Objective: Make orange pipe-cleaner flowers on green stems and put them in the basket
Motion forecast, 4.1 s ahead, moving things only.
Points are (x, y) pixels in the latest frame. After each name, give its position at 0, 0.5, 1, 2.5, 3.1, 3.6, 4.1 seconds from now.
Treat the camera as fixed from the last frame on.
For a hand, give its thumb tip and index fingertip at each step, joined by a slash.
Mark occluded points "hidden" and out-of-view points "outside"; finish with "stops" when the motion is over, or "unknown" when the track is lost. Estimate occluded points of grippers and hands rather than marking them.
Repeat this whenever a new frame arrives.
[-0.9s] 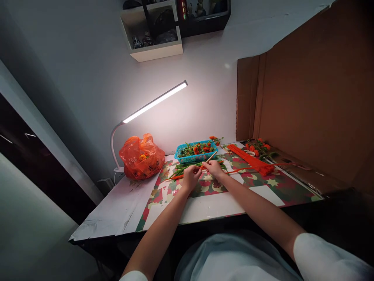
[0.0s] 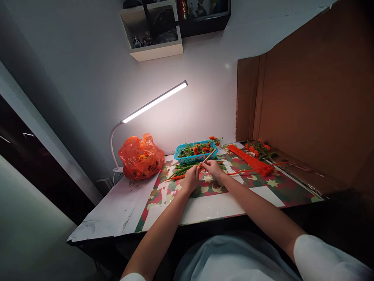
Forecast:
thin wooden stick: (206, 159) (202, 156) (209, 177) (210, 173) (198, 169) (195, 164) (195, 155)
orange pipe cleaner: (226, 174) (217, 169) (206, 174) (204, 172) (225, 152) (220, 161) (212, 163)
left hand: (202, 166)/(200, 173) (195, 166)/(194, 173) (204, 179)/(200, 186) (199, 172)/(195, 181) (198, 170)/(196, 178) (191, 164)/(191, 173) (186, 159)/(187, 168)
right hand: (199, 162)/(203, 169) (201, 167)/(201, 171) (202, 176)/(206, 172) (206, 175)/(208, 176) (199, 170)/(199, 169) (197, 163)/(195, 165) (191, 160)/(189, 161)

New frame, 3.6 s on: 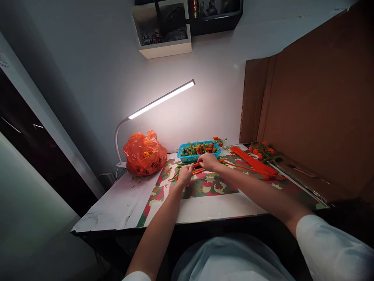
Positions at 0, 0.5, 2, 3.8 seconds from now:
thin wooden stick: (198, 163) (198, 155) (201, 164) hidden
orange pipe cleaner: (223, 162) (215, 163) (221, 157) (220, 150)

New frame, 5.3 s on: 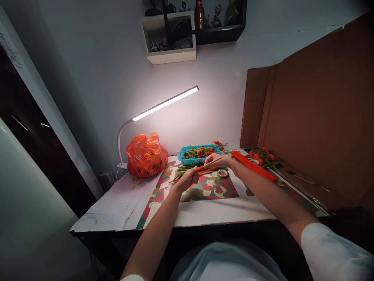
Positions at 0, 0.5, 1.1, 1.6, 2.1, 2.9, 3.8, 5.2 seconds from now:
thin wooden stick: (207, 164) (210, 169) (210, 171) (204, 170) (197, 161) (196, 158) (205, 164) (207, 172)
orange pipe cleaner: (205, 166) (205, 170) (205, 172) (219, 146) (221, 149) (199, 161) (201, 167) (222, 152)
left hand: (197, 166)/(191, 175) (200, 169)/(194, 175) (202, 170)/(195, 177) (199, 167)/(193, 175) (191, 162)/(189, 172) (188, 160)/(187, 170) (197, 165)/(192, 175) (202, 170)/(196, 179)
right hand: (204, 168)/(205, 168) (206, 170)/(208, 169) (207, 170)/(208, 170) (205, 164)/(205, 166) (199, 160)/(199, 163) (195, 161)/(195, 163) (204, 168)/(205, 168) (209, 171)/(210, 171)

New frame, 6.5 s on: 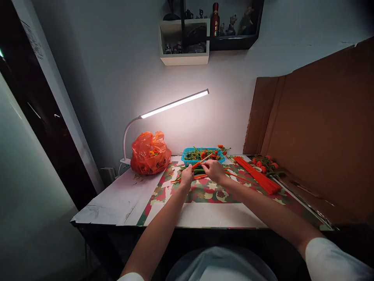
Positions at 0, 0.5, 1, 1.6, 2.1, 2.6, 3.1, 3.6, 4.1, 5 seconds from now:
thin wooden stick: (201, 162) (204, 160) (212, 171) (214, 180) (210, 174) (205, 164) (202, 161) (202, 159) (207, 160) (205, 164)
orange pipe cleaner: (219, 171) (202, 163) (210, 172) (211, 180) (216, 170) (205, 165) (202, 162) (200, 162) (204, 165) (202, 170)
left hand: (191, 162)/(191, 171) (195, 161)/(192, 172) (203, 169)/(196, 176) (207, 175)/(200, 184) (204, 171)/(197, 179) (197, 164)/(194, 174) (194, 164)/(193, 174) (192, 163)/(192, 173) (201, 166)/(199, 175) (202, 167)/(199, 177)
right hand: (203, 165)/(202, 168) (203, 165)/(203, 167) (212, 172)/(213, 174) (216, 180)/(216, 180) (214, 173)/(212, 174) (208, 163)/(208, 166) (201, 160)/(203, 163) (200, 160)/(208, 158) (205, 162)/(212, 157) (206, 169)/(206, 170)

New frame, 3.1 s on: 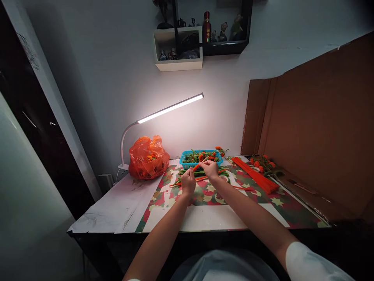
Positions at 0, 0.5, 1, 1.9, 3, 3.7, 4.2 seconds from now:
thin wooden stick: (200, 163) (200, 161) (205, 162) (203, 166) (206, 174) (203, 166) (204, 167)
orange pipe cleaner: (200, 165) (198, 165) (202, 167) (200, 173) (223, 161) (201, 171) (208, 174)
left hand: (192, 167)/(191, 177) (190, 166)/(191, 176) (199, 168)/(197, 178) (200, 169)/(197, 179) (205, 177)/(196, 184) (199, 170)/(194, 180) (198, 167)/(195, 178)
right hand: (199, 162)/(201, 166) (198, 162)/(206, 160) (203, 165)/(209, 159) (204, 171)/(204, 173) (206, 173)/(207, 177) (202, 171)/(199, 173) (202, 172)/(201, 173)

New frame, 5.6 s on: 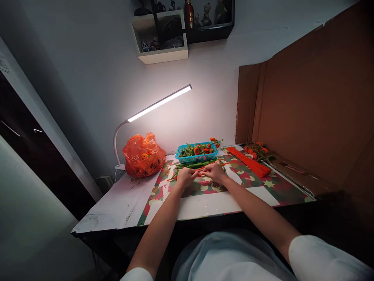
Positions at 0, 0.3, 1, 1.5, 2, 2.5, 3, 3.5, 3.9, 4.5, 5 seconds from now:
left hand: (198, 170)/(196, 178) (198, 169)/(195, 178) (200, 167)/(196, 178) (196, 165)/(193, 176) (195, 164)/(190, 175) (196, 163)/(190, 174) (195, 170)/(190, 176) (197, 173)/(194, 180) (197, 172)/(194, 180) (202, 173)/(194, 179) (203, 171)/(196, 178)
right hand: (201, 172)/(203, 174) (201, 169)/(204, 173) (203, 168)/(203, 171) (201, 168)/(201, 172) (200, 167)/(198, 168) (199, 168)/(200, 171) (200, 175)/(209, 178) (201, 176)/(210, 180) (201, 175)/(209, 179) (203, 169)/(209, 173) (204, 166)/(204, 168)

